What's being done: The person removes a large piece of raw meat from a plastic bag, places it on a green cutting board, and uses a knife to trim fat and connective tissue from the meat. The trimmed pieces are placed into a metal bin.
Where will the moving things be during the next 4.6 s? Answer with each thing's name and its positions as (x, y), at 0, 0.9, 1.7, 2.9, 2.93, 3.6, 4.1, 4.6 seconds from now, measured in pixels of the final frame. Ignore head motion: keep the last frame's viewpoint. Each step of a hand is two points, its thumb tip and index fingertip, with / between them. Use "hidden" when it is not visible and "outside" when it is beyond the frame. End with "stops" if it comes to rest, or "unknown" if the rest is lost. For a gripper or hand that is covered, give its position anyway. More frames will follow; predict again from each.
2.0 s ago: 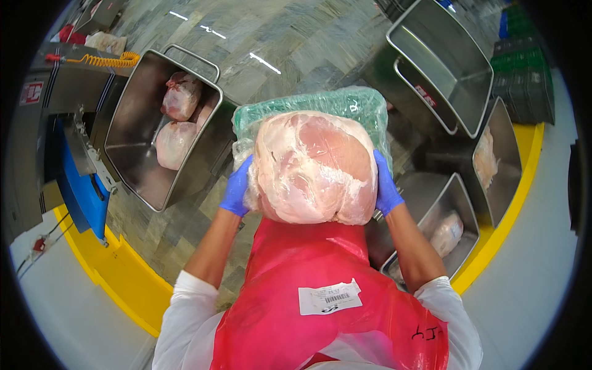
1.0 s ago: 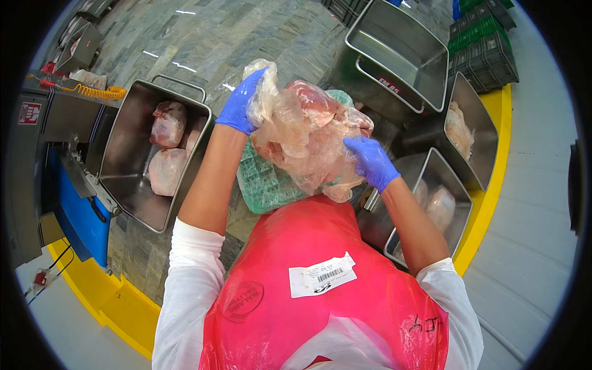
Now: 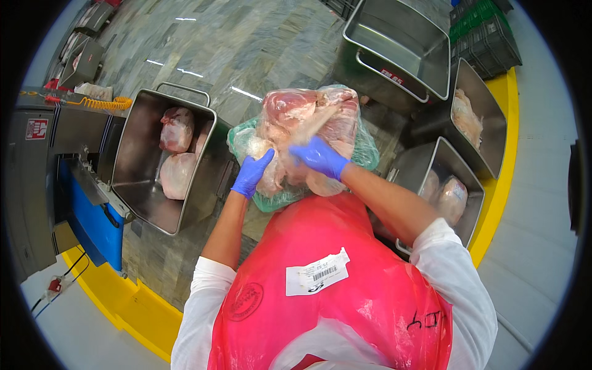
large raw pork leg: (312, 134) (306, 124) (306, 122) (314, 129) (314, 129) (310, 130) (310, 131) (311, 139)
clear plastic meat bag: (282, 148) (265, 121) (276, 141) (275, 154) (275, 154) (282, 157) (284, 155) (264, 120)
left hand: (273, 152)/(271, 149) (262, 131)/(259, 117) (274, 158)/(273, 142) (306, 158)/(306, 151) (308, 157)/(307, 152) (265, 156)/(259, 145) (273, 156)/(273, 146) (246, 129)/(243, 120)
right hand: (292, 150)/(295, 154) (312, 146)/(311, 141) (294, 118)/(293, 112) (288, 149)/(284, 146) (288, 149)/(285, 147) (324, 160)/(321, 152) (317, 161)/(314, 149) (298, 96)/(290, 90)

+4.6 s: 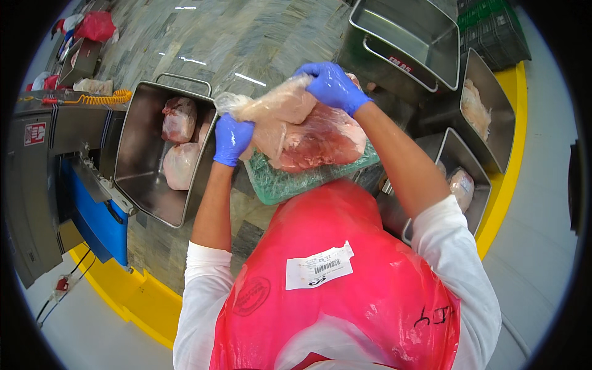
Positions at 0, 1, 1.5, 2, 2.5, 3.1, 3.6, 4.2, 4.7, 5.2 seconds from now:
clear plastic meat bag: (270, 109) (287, 157) (296, 153) (306, 155) (292, 156) (300, 160) (305, 151) (276, 130) (284, 107) (279, 117)
left hand: (251, 118)/(248, 109) (276, 160)/(260, 145) (292, 151)/(268, 123) (305, 126)/(281, 96) (298, 121)/(274, 94) (299, 146)/(270, 137) (295, 142)/(274, 140) (265, 120)/(258, 118) (288, 128)/(265, 112) (293, 144)/(289, 117)
right hand: (306, 85)/(297, 78) (327, 155)/(326, 147) (319, 102)/(319, 98) (318, 123)/(319, 123) (305, 133)/(306, 134) (328, 98)/(329, 76) (336, 95)/(342, 77) (362, 129)/(378, 126) (357, 166)/(369, 160) (275, 95)/(281, 86)

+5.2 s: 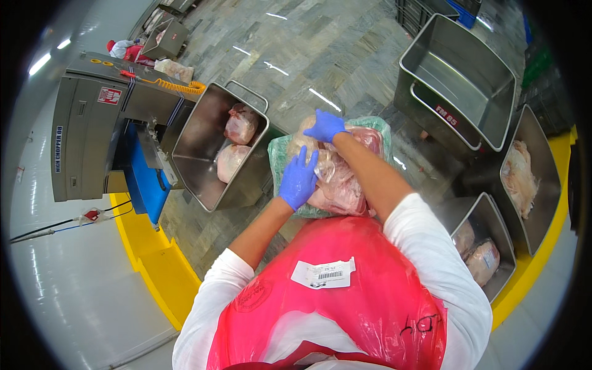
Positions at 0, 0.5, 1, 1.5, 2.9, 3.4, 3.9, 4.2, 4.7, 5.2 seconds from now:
large raw pork leg: (340, 176) (339, 169) (340, 170) (340, 176) (351, 173) (385, 170) (392, 177) (373, 183) (369, 174) (386, 159)
clear plastic meat bag: (310, 148) (311, 147) (305, 153) (333, 134) (335, 141) (360, 143) stops
left hand: (313, 175)/(315, 150) (317, 174)/(304, 144) (308, 163)/(308, 156) (321, 145)/(323, 140) (295, 164)/(280, 148) (317, 176)/(303, 170) (325, 177)/(313, 172) (322, 181)/(312, 174) (283, 202)/(268, 194) (187, 199)/(190, 200)
right hand: (312, 128)/(320, 120) (326, 172)/(318, 165) (367, 178)/(365, 176) (351, 198)/(341, 200) (380, 160)/(389, 156) (383, 157)/(396, 157) (396, 170)/(409, 167) (376, 191)/(389, 191) (374, 190)/(374, 187) (404, 188)/(406, 186)

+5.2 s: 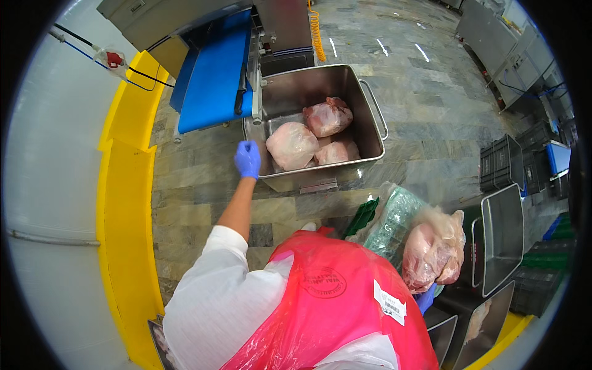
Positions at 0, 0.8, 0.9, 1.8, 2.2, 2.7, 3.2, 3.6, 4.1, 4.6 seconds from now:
large raw pork leg: (432, 253) (434, 250) (434, 250) (434, 250) (421, 253) stops
black-handled knife: (241, 90) (232, 103) (208, 101) (453, 305) (451, 304) (476, 285) (452, 295) (426, 293) (441, 311) (463, 303)
left hand: (253, 140)/(251, 143) (243, 104)/(245, 108) (237, 103)/(239, 106) (430, 289)/(442, 281) (454, 238)/(456, 217) (455, 239)/(454, 223) stops
right hand: (436, 283)/(431, 281) (423, 297)/(424, 296) (422, 294)/(423, 293) (424, 308)/(422, 305) (426, 328)/(438, 322) (477, 303)/(474, 303) (434, 322)/(445, 313) (398, 310)/(414, 308) (413, 338)/(431, 329) (453, 332)/(460, 319)

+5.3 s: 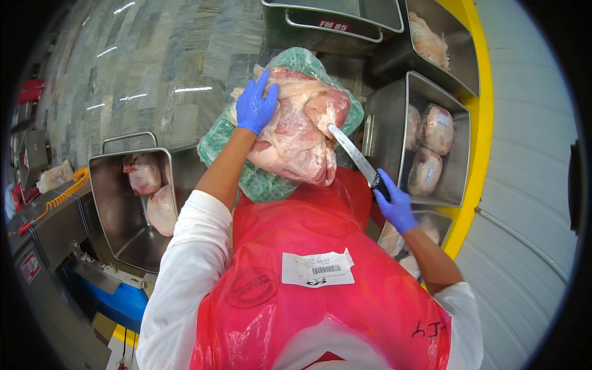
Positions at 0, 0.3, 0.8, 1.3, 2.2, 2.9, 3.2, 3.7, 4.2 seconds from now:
black-handled knife: (359, 162) (340, 159) (373, 165) (358, 130) (346, 153) (369, 177) (387, 152) (389, 110) (380, 128)
right hand: (376, 192)/(381, 170) (345, 188)/(352, 176) (398, 205)/(403, 182) (403, 143)/(399, 130) (349, 182)/(356, 179) (386, 217)/(396, 197) (409, 188)/(415, 165) (427, 126)/(417, 112) (398, 157)/(396, 137)

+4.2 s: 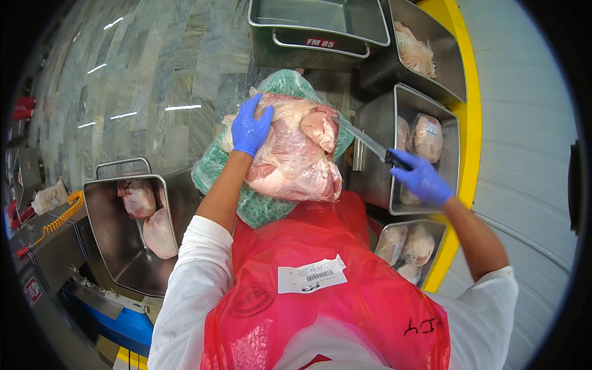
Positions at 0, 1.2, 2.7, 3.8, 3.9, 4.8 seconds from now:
clear plastic meat bag: (259, 122) (249, 124) (242, 133) stops
black-handled knife: (374, 146) (367, 166) (358, 158) (366, 128) (365, 127) (345, 161)
left hand: (270, 110)/(257, 95) (288, 106)/(281, 108) (276, 108)/(271, 121) (271, 109)/(259, 99) (269, 111)/(259, 101) (267, 100)/(263, 94)
right hand: (392, 173)/(389, 153) (391, 205)/(390, 180) (382, 189)/(379, 165) (404, 141)/(387, 122) (402, 141)/(386, 123) (356, 192)/(363, 174)

